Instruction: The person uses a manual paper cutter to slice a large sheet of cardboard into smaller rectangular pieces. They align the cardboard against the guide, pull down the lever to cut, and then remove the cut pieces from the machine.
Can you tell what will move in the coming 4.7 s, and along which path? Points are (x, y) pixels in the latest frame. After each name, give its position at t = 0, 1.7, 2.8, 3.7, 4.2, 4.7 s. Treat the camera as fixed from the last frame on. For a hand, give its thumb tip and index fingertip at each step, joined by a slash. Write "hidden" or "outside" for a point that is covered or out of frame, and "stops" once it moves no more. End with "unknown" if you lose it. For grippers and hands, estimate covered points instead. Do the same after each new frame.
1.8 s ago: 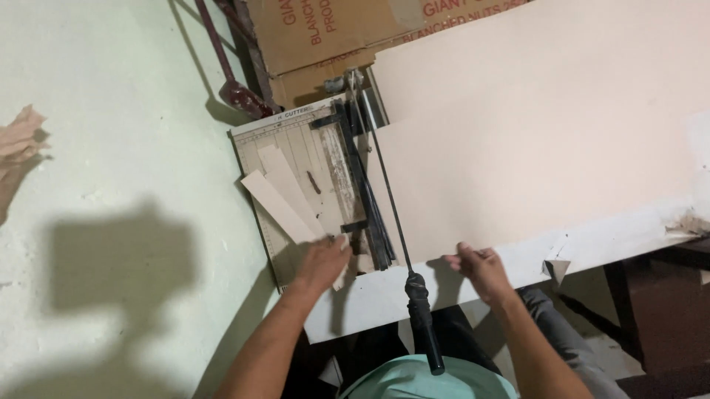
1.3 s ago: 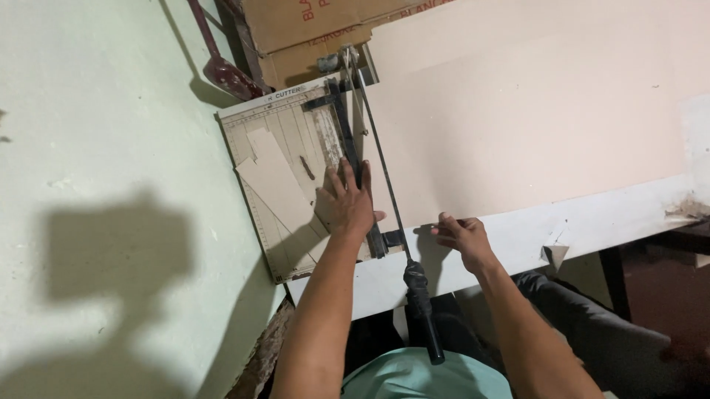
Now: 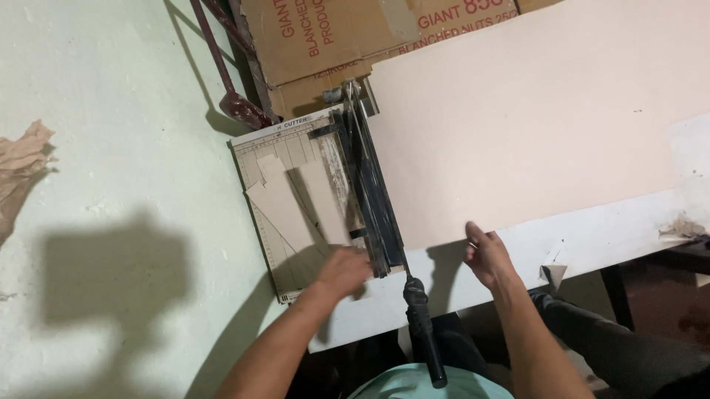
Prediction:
beige cardboard sheet: (521, 153) (499, 164) (499, 164) (499, 164) (477, 173) (482, 166)
beige cardboard strip: (346, 216) (311, 211) (311, 211) (311, 211) hidden hidden
beige cardboard strip: hidden (360, 206) (292, 218) (292, 218) hidden hidden
beige cardboard strip: hidden hidden hidden (365, 209) (305, 203) (305, 203)
left hand: (361, 274)/(358, 275) (380, 249)/(388, 240) (382, 239)/(366, 188) (365, 245)/(364, 244) (366, 230)/(361, 204) (379, 232)/(365, 182)
right hand: (473, 224)/(477, 232) (454, 227)/(470, 228) (423, 264)/(437, 245) (468, 231)/(481, 240) (444, 243)/(443, 247) (427, 271)/(435, 249)

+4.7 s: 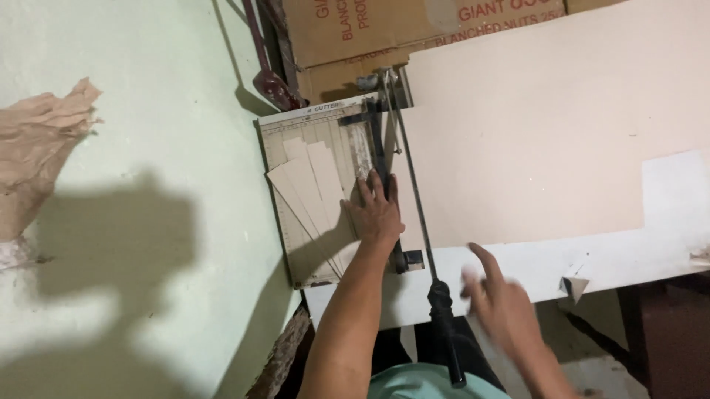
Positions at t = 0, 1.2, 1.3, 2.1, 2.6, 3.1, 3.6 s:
beige cardboard sheet: (515, 168) (515, 168) (530, 165) (529, 167) (571, 170) (610, 172) (553, 151)
beige cardboard strip: hidden (392, 197) (352, 211) (323, 204) stops
left hand: (402, 227)/(392, 174) (396, 229)/(394, 238) (375, 274)/(377, 277) (347, 244)/(350, 237) (356, 220)/(356, 204) (360, 252)/(358, 239) (366, 257)/(362, 244)
right hand: (457, 271)/(463, 250) (453, 228)/(449, 220) (443, 163)/(427, 171) (488, 234)/(483, 234) unknown

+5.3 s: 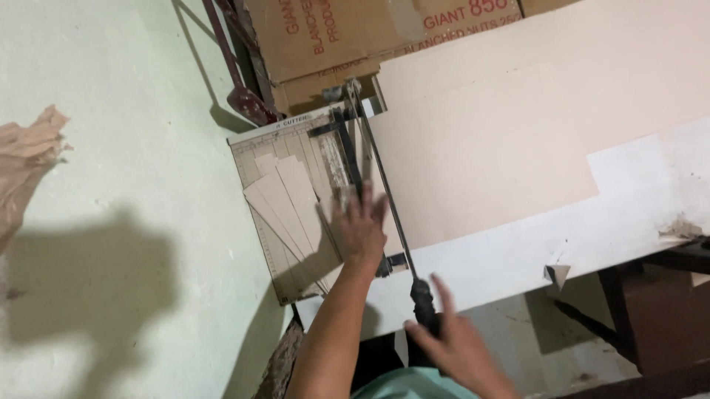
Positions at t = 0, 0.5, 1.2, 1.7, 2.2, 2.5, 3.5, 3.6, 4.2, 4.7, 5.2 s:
beige cardboard sheet: (479, 157) (485, 167) (471, 163) (471, 163) (471, 163) (481, 176) (464, 168) stops
beige cardboard strip: hidden hidden hidden hidden (326, 222) (311, 219) (308, 212) (308, 212) (308, 212) (308, 212) hidden
beige cardboard strip: hidden hidden hidden hidden hidden hidden hidden hidden (375, 209) (382, 207) (349, 254)
left hand: (368, 249)/(387, 200) (344, 274)/(344, 274) (385, 242)/(365, 192) (391, 247)/(377, 194) (359, 276)/(360, 281) (349, 258)/(352, 244) (385, 243)/(368, 191) (384, 242)/(367, 190) (375, 258)/(377, 254) (371, 247)/(373, 236) (352, 252)/(331, 237)
right hand: (415, 321)/(431, 272) (461, 243)/(470, 247) (426, 261)/(432, 255) (411, 322)/(427, 277) (458, 238)/(458, 240) (453, 238)/(455, 246) (403, 313)/(417, 274) (408, 304)/(416, 270) (466, 224)/(472, 231) (405, 272)/(407, 261) (400, 314)/(397, 316)

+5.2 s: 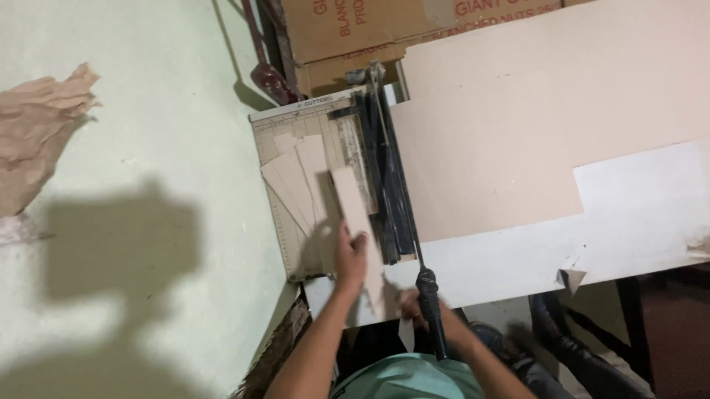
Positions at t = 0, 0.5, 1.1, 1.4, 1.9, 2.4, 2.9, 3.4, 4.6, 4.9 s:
beige cardboard sheet: (488, 161) (470, 177) (471, 157) (468, 161) (468, 161) (475, 163) (457, 160) (457, 158) stops
beige cardboard strip: (359, 235) (325, 208) (322, 193) (322, 193) (322, 193) hidden hidden hidden hidden hidden
beige cardboard strip: hidden hidden hidden hidden hidden (354, 202) (323, 196) (323, 196) (323, 196) hidden
beige cardboard strip: hidden hidden hidden hidden hidden hidden hidden hidden (386, 198) (345, 205)
left hand: (362, 233)/(342, 217) (341, 221)/(323, 198) (395, 223)/(382, 178) (395, 224)/(381, 180) (395, 226)/(384, 174) (377, 256)/(377, 259) (393, 214)/(379, 176) (392, 226)/(381, 180) (387, 229)/(396, 229) (367, 264)/(363, 265)
right hand: (405, 298)/(402, 300) (459, 236)/(457, 248) (448, 230)/(444, 235) (431, 253)/(439, 250) (414, 300)/(429, 263) (485, 221)/(484, 234) (452, 231)/(448, 238) (444, 233)/(447, 250) (455, 238)/(464, 239) (469, 217)/(473, 227)

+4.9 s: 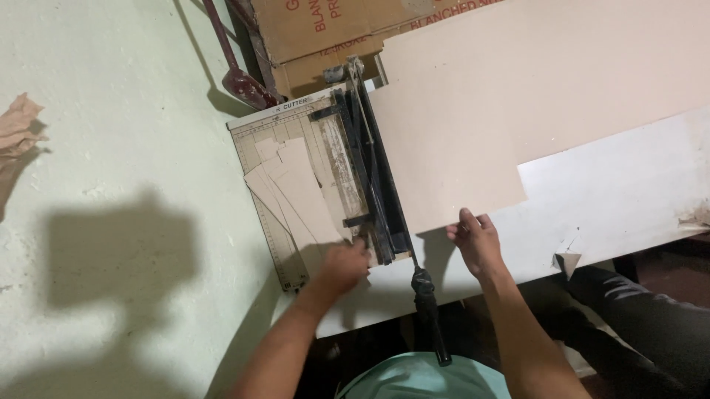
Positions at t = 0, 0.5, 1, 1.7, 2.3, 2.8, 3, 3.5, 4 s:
beige cardboard sheet: (448, 149) (433, 156) (435, 158) (435, 158) (445, 178) (424, 161) stops
beige cardboard strip: (335, 208) (310, 199) (310, 199) hidden hidden hidden hidden hidden hidden
left hand: (362, 266)/(359, 267) (383, 215)/(367, 175) (387, 227)/(369, 182) (391, 227)/(386, 178) (355, 257)/(355, 253) (396, 231)/(378, 187) (393, 234)/(375, 185) stops
right hand: (462, 212)/(467, 221) (436, 226)/(433, 235) (423, 253)/(434, 238) (417, 277)/(418, 268) (470, 235)/(474, 246) (441, 223)/(437, 232) (440, 223)/(435, 235) (447, 227)/(457, 229) (441, 230)/(440, 236)

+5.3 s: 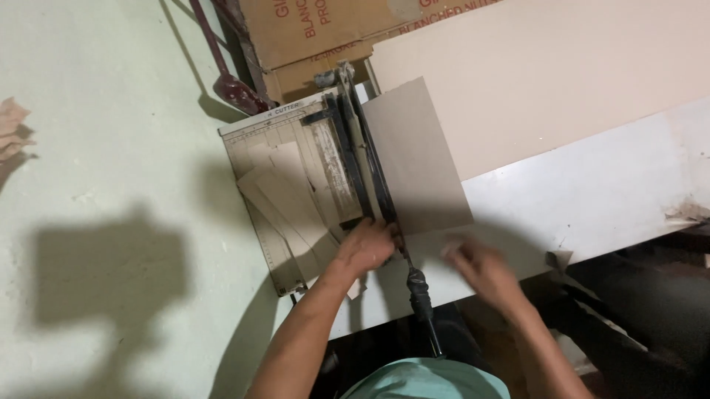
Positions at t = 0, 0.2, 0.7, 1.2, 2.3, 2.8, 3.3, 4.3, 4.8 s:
beige cardboard sheet: (418, 155) (416, 156) (409, 196) (405, 180) (405, 173) (407, 175) (418, 177) (398, 172) (401, 172)
beige cardboard strip: (369, 191) (363, 202) (316, 222) (305, 204) hidden hidden hidden hidden hidden
beige cardboard strip: hidden hidden hidden hidden hidden (371, 191) (356, 209) (306, 206) hidden
left hand: (390, 243)/(390, 242) (383, 264)/(384, 267) (347, 248)/(344, 234) (384, 241)/(370, 194) (386, 239)/(366, 189) (390, 234)/(388, 233) (372, 260)/(377, 262) (387, 239)/(368, 193) (388, 243)/(369, 190)
right hand: (447, 253)/(448, 247) (460, 216)/(478, 189) (462, 235)/(464, 217) (453, 220)/(456, 200) (404, 308)/(426, 263) (444, 248)/(448, 230) (466, 228)/(464, 208) (441, 218)/(433, 197) (409, 304)/(416, 265)

